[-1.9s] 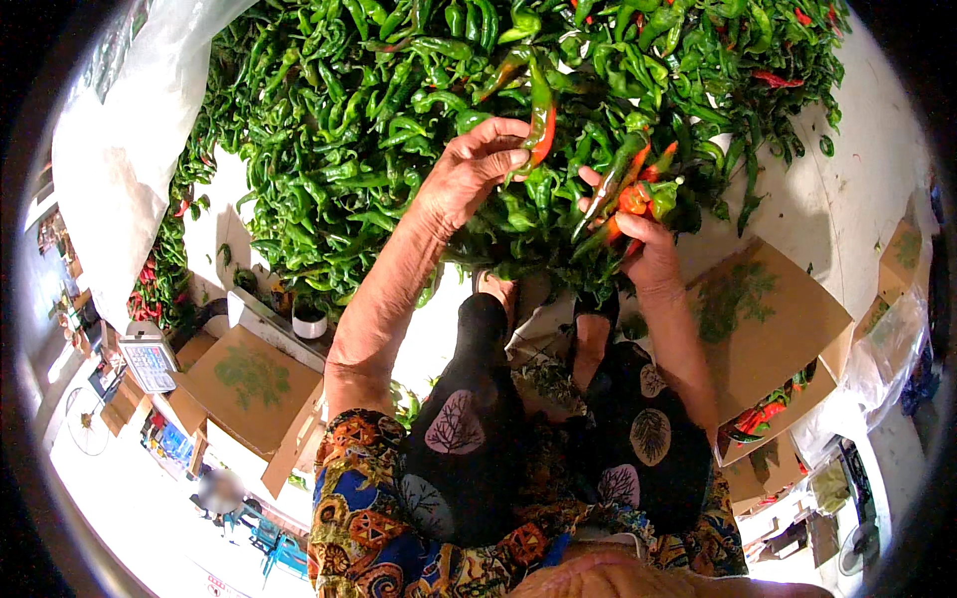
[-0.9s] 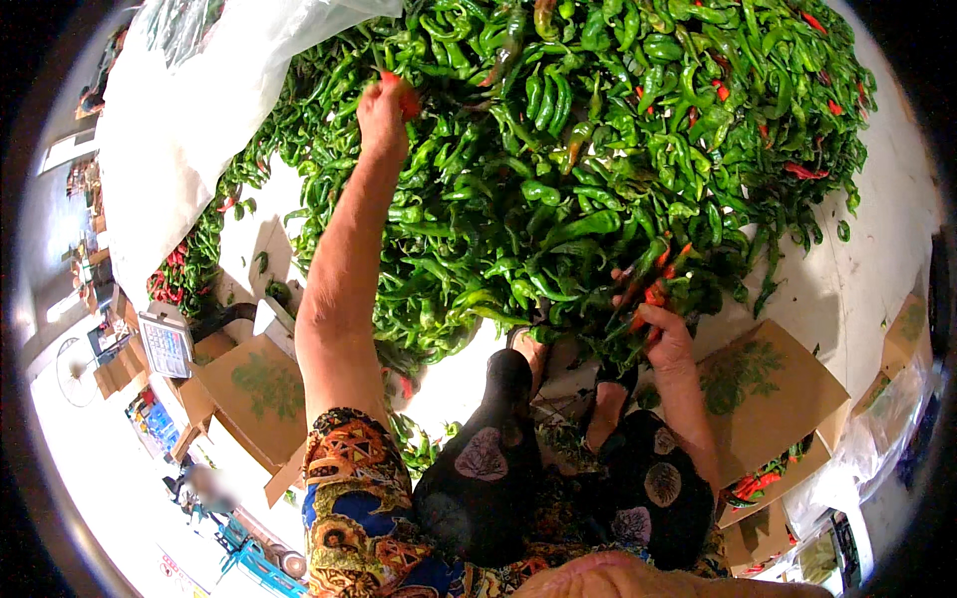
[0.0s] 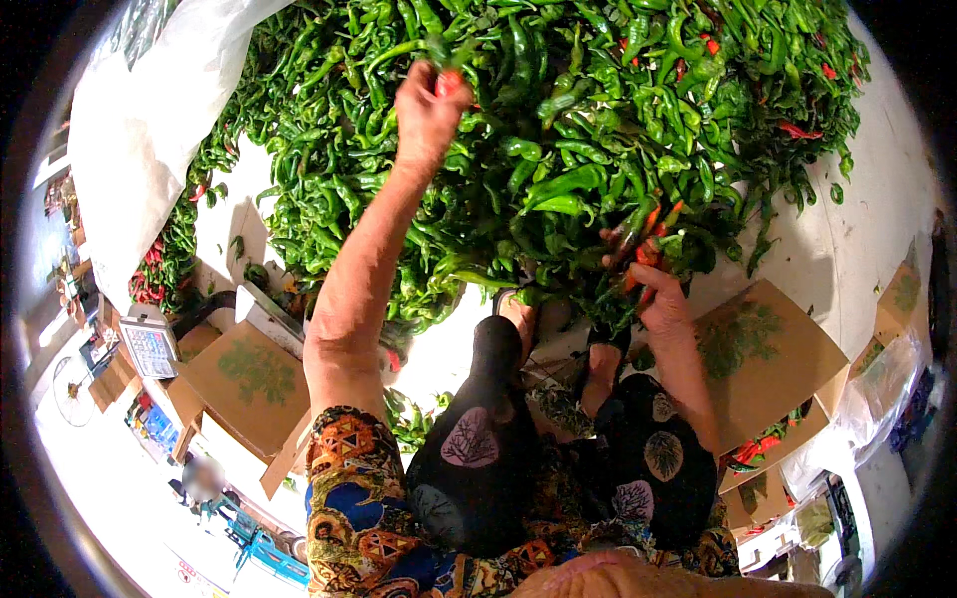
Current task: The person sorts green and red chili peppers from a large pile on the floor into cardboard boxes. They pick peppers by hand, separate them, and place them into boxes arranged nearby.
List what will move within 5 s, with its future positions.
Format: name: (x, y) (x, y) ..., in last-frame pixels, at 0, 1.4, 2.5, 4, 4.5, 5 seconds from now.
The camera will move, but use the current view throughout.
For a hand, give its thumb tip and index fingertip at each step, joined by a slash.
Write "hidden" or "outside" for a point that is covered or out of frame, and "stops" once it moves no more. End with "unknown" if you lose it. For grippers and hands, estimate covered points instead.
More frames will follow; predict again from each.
bunch of orange-red and green peppers: (644, 247) (787, 401) (692, 509) hidden hidden hidden
small handful of red and green peppers: (446, 72) (775, 394) (709, 510) hidden hidden hidden
cardboard box of red and green peppers: (760, 381) (760, 381) (760, 381) (760, 381) (760, 381) (772, 357)
left hand: (466, 86)/(455, 78) (778, 359)/(801, 311) (717, 507)/(717, 490) (676, 480)/(680, 475) (817, 446)/(829, 429) (691, 361)/(716, 336)
right hand: (638, 270)/(636, 218) (767, 420)/(790, 366) (688, 518)/(699, 511) (653, 502)/(668, 513) (721, 462)/(730, 458) (718, 378)/(715, 377)

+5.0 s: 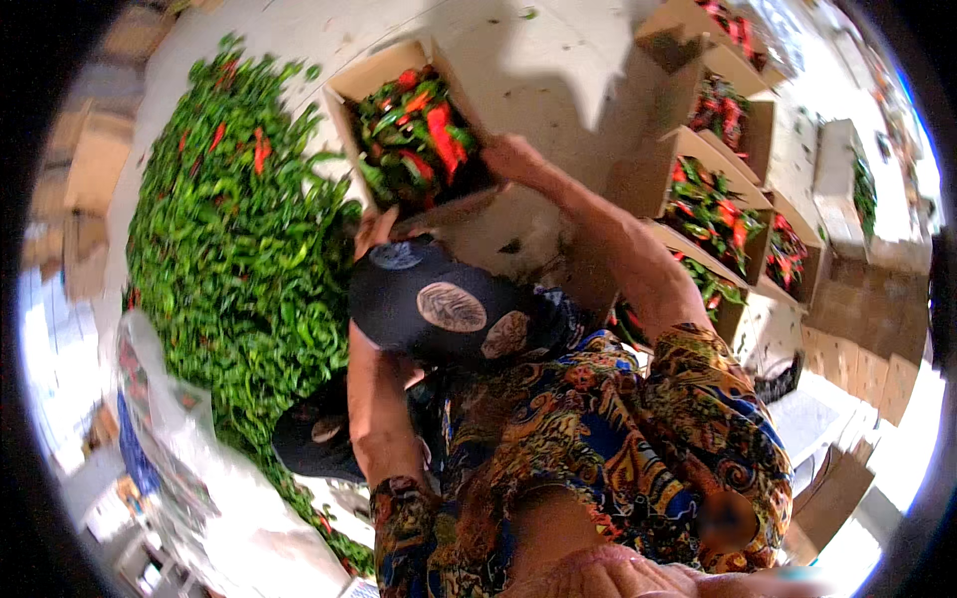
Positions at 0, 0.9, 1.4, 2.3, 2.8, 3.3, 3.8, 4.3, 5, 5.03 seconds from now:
cardboard box of red and green peppers: (414, 132) (619, 107) (624, 61) (659, 123) stops
cardboard box of mostly dark green peppers: (694, 296) (694, 296) (694, 296) (694, 296) (671, 304) (624, 264) (602, 187) (615, 186) (647, 85) (648, 82)
left hand: (409, 239)/(388, 215) (445, 186)/(448, 179) (394, 243)/(399, 238) (549, 300)/(561, 292) (626, 346)/(624, 341) (540, 255)/(539, 251) (551, 246)/(530, 227) (523, 224)/(508, 219) (586, 119)/(567, 103) (586, 114)/(566, 97)
right hand: (488, 165)/(496, 165) (572, 176)/(581, 184) (565, 121)/(569, 122) (644, 231)/(627, 208) (638, 223)/(632, 215) (580, 139)/(577, 130) (641, 111)/(659, 107) (558, 308)/(561, 299) (590, 147)/(591, 150) (587, 140)/(589, 142)

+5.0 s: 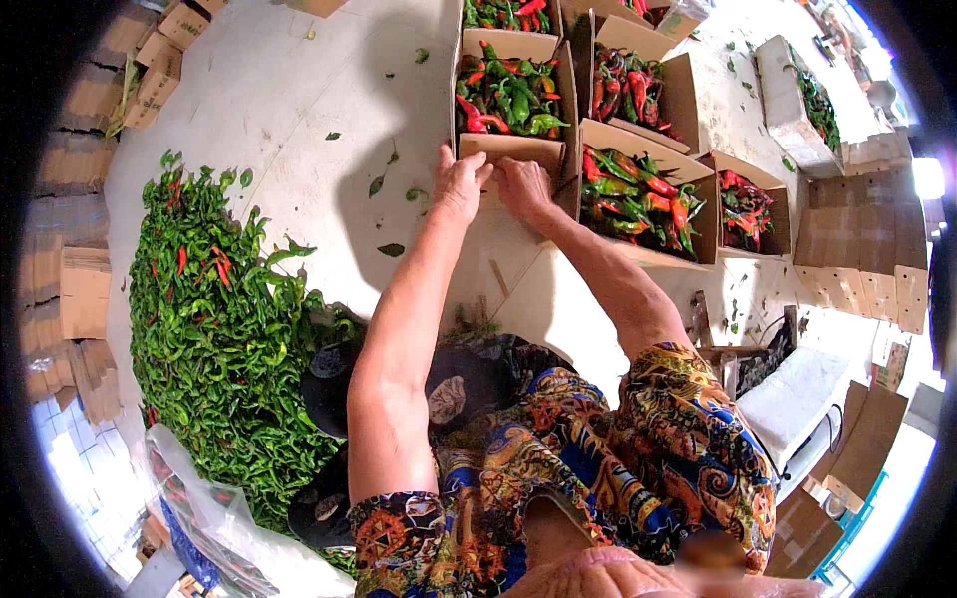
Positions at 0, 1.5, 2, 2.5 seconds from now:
cardboard box of orange-red and green peppers: (643, 196) (664, 205) (638, 169) (510, 461)
left hand: (479, 153)/(460, 139) (597, 225)/(572, 194) (571, 199)/(563, 182) (286, 555)/(260, 528)
right hand: (497, 172)/(501, 172) (606, 229)/(610, 229) (588, 192)/(595, 186) (499, 254)/(498, 244)

